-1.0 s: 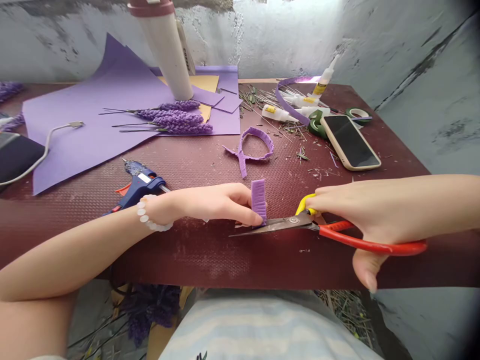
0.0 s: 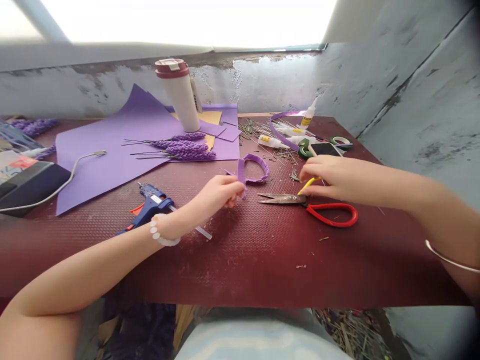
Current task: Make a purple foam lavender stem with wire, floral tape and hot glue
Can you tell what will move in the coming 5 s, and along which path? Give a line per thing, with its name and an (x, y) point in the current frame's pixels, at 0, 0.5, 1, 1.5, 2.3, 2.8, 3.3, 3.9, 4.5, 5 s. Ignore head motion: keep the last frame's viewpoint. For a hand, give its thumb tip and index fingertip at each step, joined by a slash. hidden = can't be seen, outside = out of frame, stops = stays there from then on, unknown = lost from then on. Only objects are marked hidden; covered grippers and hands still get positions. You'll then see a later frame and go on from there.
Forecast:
short fringed purple foam strip: (241, 175) (233, 162) (249, 175) (252, 176) (249, 185) (245, 186) (245, 183) (233, 175) stops
long looped purple foam strip: (255, 169) (260, 160) (273, 159) stops
left hand: (245, 186)/(238, 196) (239, 177)/(235, 187) (257, 191)/(250, 206) (259, 193)/(250, 209) (242, 199)/(236, 212) (238, 199)/(233, 210) (246, 202)/(239, 202) (241, 194)/(233, 195) stops
right hand: (296, 191)/(302, 189) (277, 157)/(273, 163) (258, 200)/(261, 197) (259, 198)/(259, 198) (272, 199)/(261, 195) (276, 207)/(267, 212) (293, 202)/(295, 200) (278, 124)/(280, 117) (263, 125)/(267, 119) (265, 132)/(267, 126)

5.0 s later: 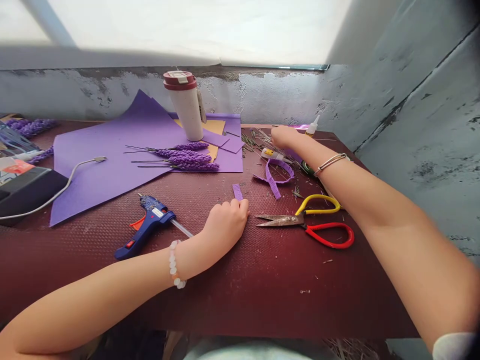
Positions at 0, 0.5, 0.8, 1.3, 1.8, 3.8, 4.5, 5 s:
thin metal wires: hidden hidden hidden hidden hidden (349, 144) (286, 206) (280, 215)
right hand: (268, 144)/(271, 139) (273, 142)/(274, 142) (266, 143)/(269, 146) (270, 149)/(272, 144) (276, 153)/(279, 146) (290, 171)/(293, 178) (262, 199)/(259, 232) (263, 225)/(259, 249)

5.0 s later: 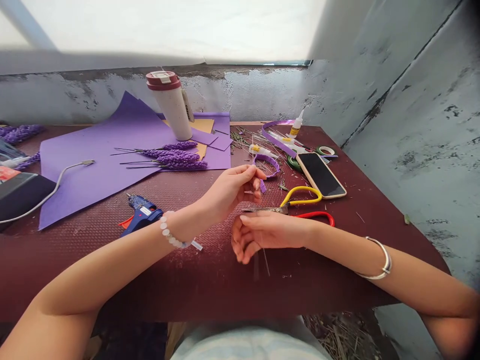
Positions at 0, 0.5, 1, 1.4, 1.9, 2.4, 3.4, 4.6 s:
thin metal wires: (259, 205) (252, 244) (253, 246) (239, 230) (234, 235) (231, 235) (231, 235) (225, 231)
smartphone in a beige case: (321, 175) (321, 175) (321, 175) (325, 179) (339, 177) (340, 189) stops
dark green floral tape roll: (293, 163) (293, 163) (293, 163) (293, 163) (293, 163) (297, 162) (297, 152) (281, 192)
left hand: (259, 169)/(266, 179) (270, 197)/(276, 208) (277, 203)/(282, 216) (265, 192)/(263, 200) (254, 200)/(255, 210) (251, 199)/(257, 204) (251, 196)/(257, 199) (245, 179)/(255, 184)
right hand: (243, 215)/(241, 238) (268, 171)/(265, 183) (265, 176)/(258, 189) (293, 160)/(304, 151) (310, 166)/(331, 147) (296, 169)/(297, 162) (309, 136)/(312, 149) (276, 192)/(266, 193)

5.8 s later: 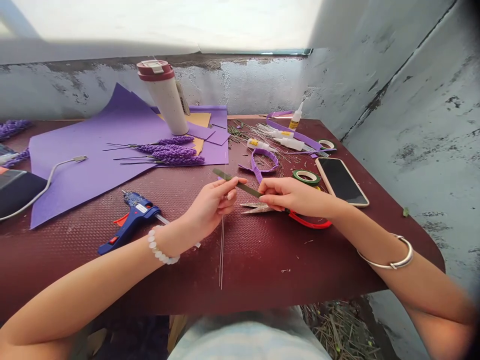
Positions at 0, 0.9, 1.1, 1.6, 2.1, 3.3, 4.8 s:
thin metal wires: (223, 227) (229, 235) (232, 237) (235, 240) (236, 243) (235, 246) (233, 239)
strip of green floral tape: (240, 185) (270, 185) (269, 179) (268, 175) (269, 176) (261, 182) (260, 185)
left hand: (241, 178)/(248, 183) (249, 190)/(259, 196) (253, 194)/(264, 201) (259, 202)/(270, 211) (257, 209)/(264, 221) (256, 211)/(256, 229) (251, 191)/(250, 194)
right hand: (258, 200)/(264, 202) (261, 174)/(261, 187) (264, 170)/(266, 177) (266, 169)/(270, 177) (266, 172)/(274, 182) (258, 177)/(266, 188) (260, 182)/(266, 189)

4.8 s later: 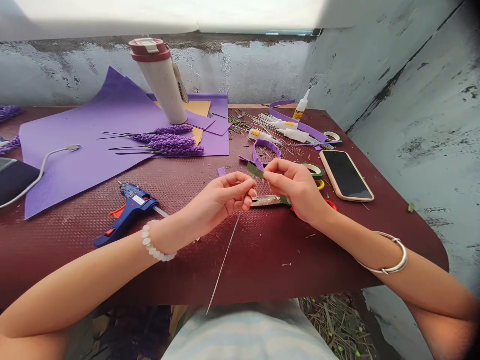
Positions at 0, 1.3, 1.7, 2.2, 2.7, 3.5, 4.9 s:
strip of green floral tape: (264, 177) (272, 193) (271, 194) (270, 194) (272, 198) (273, 194) (269, 192)
left hand: (254, 183)/(253, 187) (263, 192)/(260, 197) (261, 191)/(259, 197) (258, 187)/(260, 195) (259, 191)/(259, 200) (258, 189)/(260, 195) (257, 189)/(258, 195)
right hand: (264, 174)/(270, 182) (269, 180)/(262, 180) (266, 181)/(259, 181) (263, 180)/(260, 174) (260, 186)/(263, 183) (263, 182)/(257, 177) (263, 178)/(260, 179)

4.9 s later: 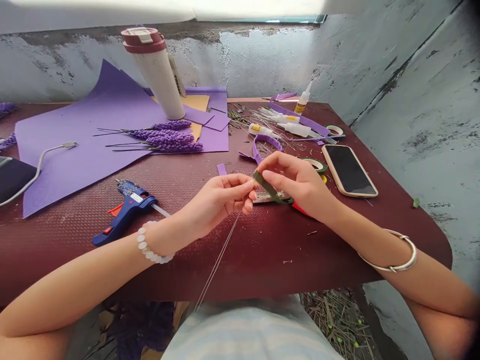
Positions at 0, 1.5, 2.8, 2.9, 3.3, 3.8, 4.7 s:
thin metal wires: (229, 237) (227, 239) (222, 242) (221, 240) (214, 241) (212, 239) (216, 245)
strip of green floral tape: (269, 188) (273, 191) (278, 201) stops
left hand: (256, 185)/(258, 191) (258, 187)/(260, 194) (265, 198)/(264, 207) (266, 196)/(262, 206) (262, 194)/(260, 205) (266, 196)/(261, 202) (259, 199)/(264, 210)
right hand: (263, 174)/(259, 175) (268, 177)/(266, 175) (265, 191)/(271, 195) (264, 190)/(270, 193) (262, 189)/(268, 193) (263, 189)/(268, 193) (264, 197)/(266, 194)

